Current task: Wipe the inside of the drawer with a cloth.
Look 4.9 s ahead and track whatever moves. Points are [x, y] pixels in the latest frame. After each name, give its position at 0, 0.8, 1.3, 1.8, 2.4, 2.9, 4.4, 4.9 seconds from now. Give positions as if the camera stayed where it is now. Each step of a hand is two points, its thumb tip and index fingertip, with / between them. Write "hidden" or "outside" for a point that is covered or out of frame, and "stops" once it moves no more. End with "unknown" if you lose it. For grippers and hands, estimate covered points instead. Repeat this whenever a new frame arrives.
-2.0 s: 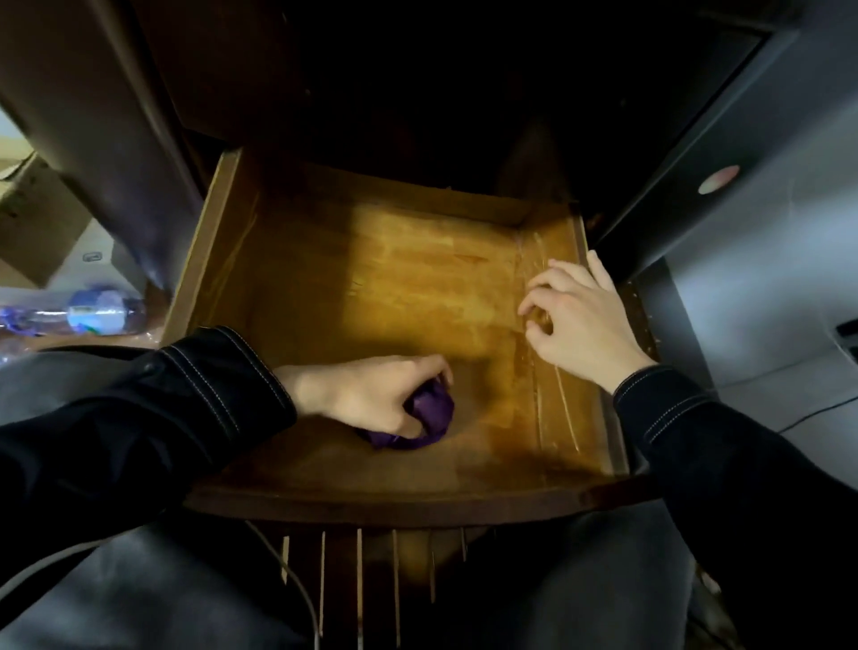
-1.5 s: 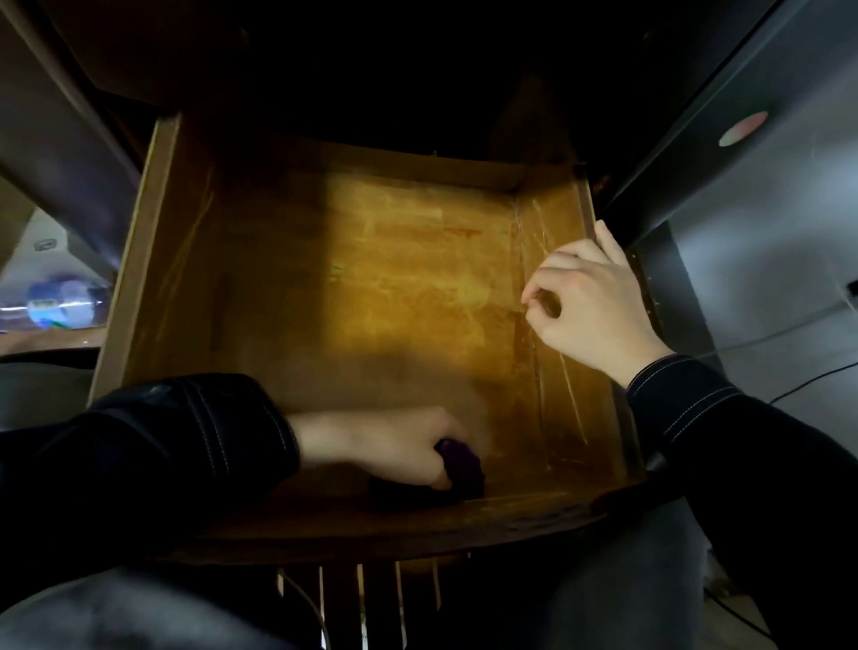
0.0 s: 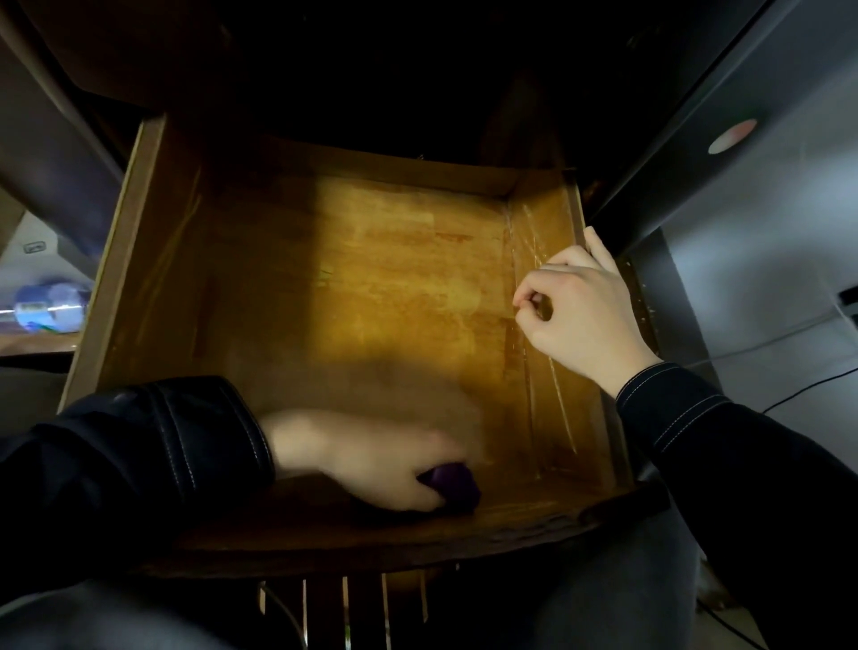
purple cloth: [446, 488] [441, 485] [454, 482] [464, 472] [471, 476] [480, 477] [505, 480] [481, 481]
left hand: [444, 499]/[453, 490] [430, 489]/[454, 483] [457, 493]/[471, 484] [469, 487]/[477, 478] [482, 495]/[504, 482] [490, 493]/[518, 479] [504, 488]/[543, 481] [478, 477]/[522, 482]

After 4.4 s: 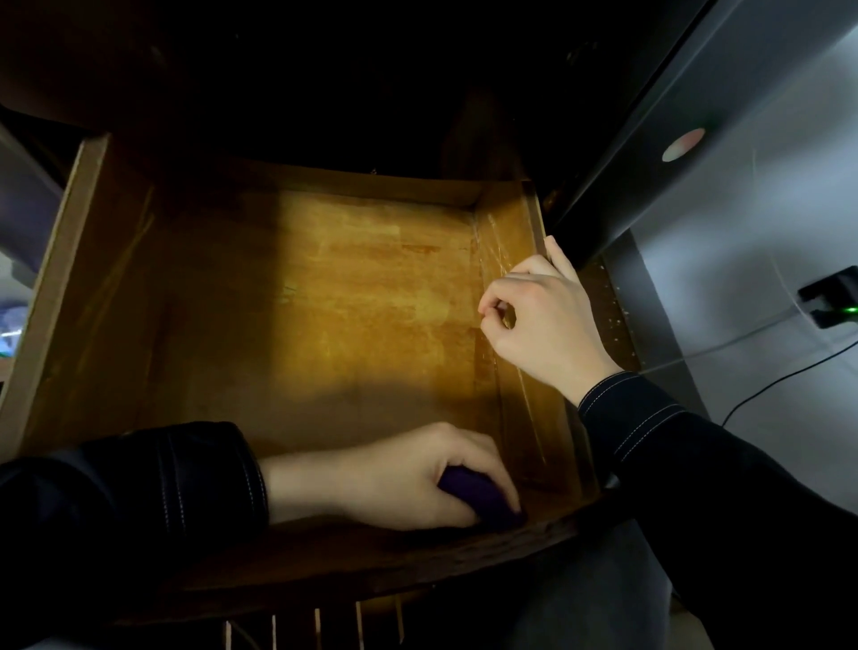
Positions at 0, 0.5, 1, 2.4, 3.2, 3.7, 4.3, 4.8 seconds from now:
purple cloth: [472, 496] [450, 497] [448, 503] [499, 491] [512, 498] [499, 495] [444, 503] [443, 509]
left hand: [471, 504]/[510, 495] [448, 493]/[493, 496] [444, 502]/[500, 495] [497, 491]/[544, 477] [508, 491]/[568, 481] [488, 484]/[545, 480] [476, 479]/[510, 485] [487, 480]/[501, 490]

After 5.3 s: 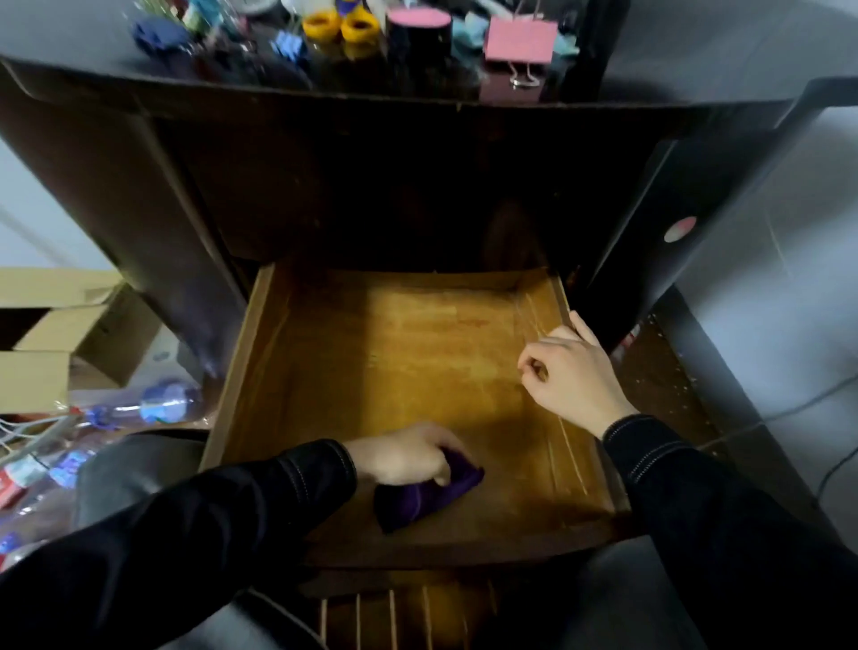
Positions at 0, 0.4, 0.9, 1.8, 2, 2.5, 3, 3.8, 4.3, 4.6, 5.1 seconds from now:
purple cloth: [425, 492] [380, 380] [355, 371] [306, 300] [301, 296] [302, 284] [301, 292] [303, 308] [303, 313] [302, 320] [301, 322]
left hand: [443, 475]/[469, 472] [380, 360]/[401, 331] [248, 303]/[244, 299] [264, 287]/[268, 298] [264, 285]/[269, 296] [257, 283]/[266, 296] [257, 285]/[265, 299] [256, 286]/[264, 301] stops
right hand: [523, 367]/[523, 374] [398, 371]/[406, 318] [346, 350]/[359, 350] [317, 305]/[310, 297] [309, 290]/[307, 284] [300, 289]/[295, 293] [301, 308]/[298, 291] [303, 321]/[302, 296] [308, 320]/[301, 298] [309, 332]/[305, 307] [308, 331]/[302, 307]

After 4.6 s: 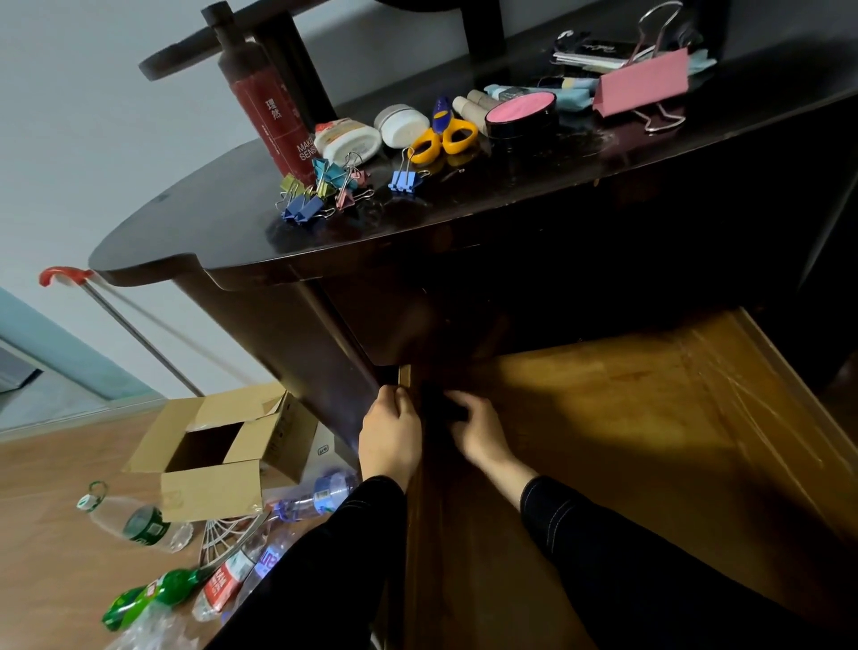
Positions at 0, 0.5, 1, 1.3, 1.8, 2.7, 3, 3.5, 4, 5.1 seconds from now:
purple cloth: [442, 409] [442, 412] [431, 399] [441, 424] [433, 405] [440, 419] [441, 426] [443, 443] [442, 442] [443, 474]
left hand: [398, 389]/[407, 404] [397, 394]/[409, 402] [395, 395]/[407, 398] [394, 396]/[406, 396] [395, 397]/[408, 398] [393, 397]/[406, 396] [392, 397]/[406, 394] [395, 426]/[407, 442] [391, 438]/[402, 447] [390, 438]/[407, 451]
right hand: [452, 420]/[443, 394] [451, 421]/[440, 396] [436, 414]/[421, 384] [441, 430]/[427, 408] [425, 402]/[417, 391] [431, 417]/[421, 404] [436, 428]/[430, 413] [434, 442]/[426, 434] [432, 443]/[422, 432] [434, 479]/[426, 473]

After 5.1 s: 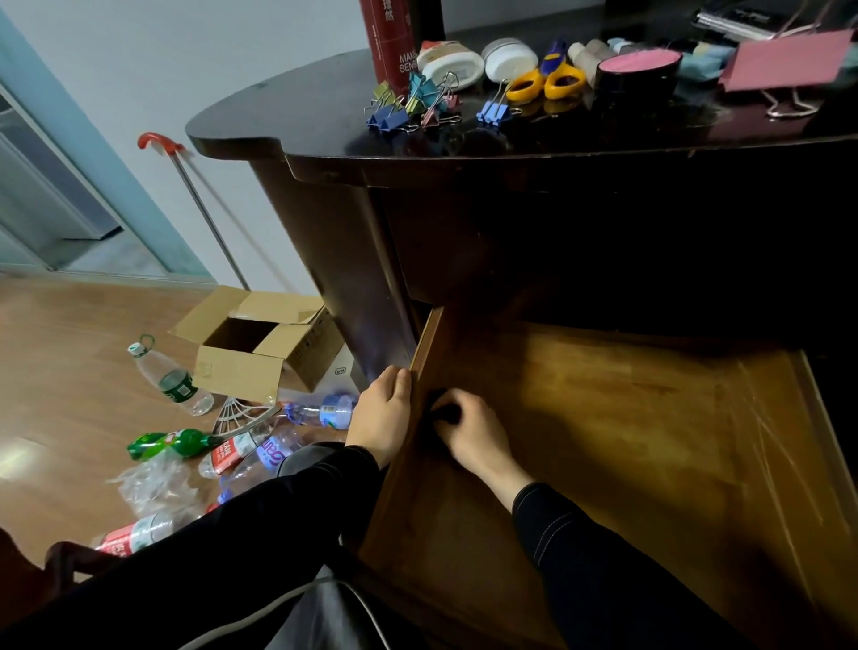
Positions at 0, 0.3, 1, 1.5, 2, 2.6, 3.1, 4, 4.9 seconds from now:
purple cloth: [442, 415] [439, 407] [438, 397] [439, 407] [440, 433] [435, 425] [433, 444] [433, 443] [435, 461]
left hand: [404, 368]/[416, 385] [403, 368]/[413, 389] [400, 367]/[413, 382] [390, 405]/[401, 401] [391, 404]/[398, 409] [394, 404]/[406, 420] [393, 406]/[404, 422] [391, 405]/[403, 404] [389, 405]/[400, 407]
right hand: [433, 417]/[428, 409] [431, 406]/[424, 396] [422, 401]/[418, 395] [420, 407]/[437, 375] [420, 434]/[426, 409] [413, 425]/[425, 397] [417, 451]/[423, 428] [426, 460]/[445, 422] [417, 457]/[422, 434]

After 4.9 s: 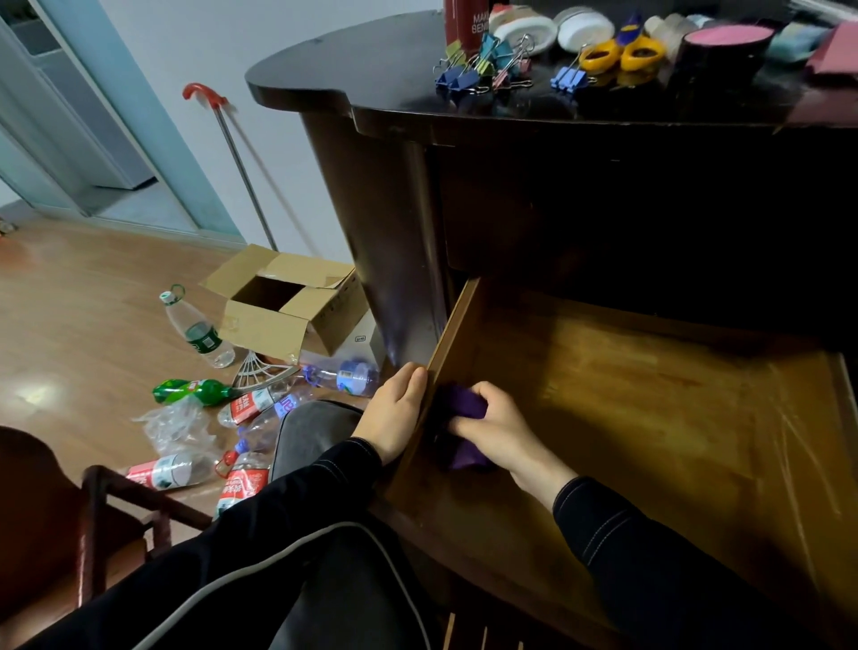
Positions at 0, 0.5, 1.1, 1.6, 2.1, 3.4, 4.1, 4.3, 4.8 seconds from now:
purple cloth: [460, 423] [457, 418] [454, 423] [447, 448] [450, 452] [435, 476] [438, 490] [430, 493] [472, 386]
right hand: [443, 418]/[450, 397] [438, 402]/[450, 379] [431, 411]/[441, 388] [427, 440]/[433, 417] [428, 449]/[433, 420] [417, 482]/[412, 460] [405, 492]/[412, 477] [414, 506]/[420, 474] [481, 375]/[486, 370]

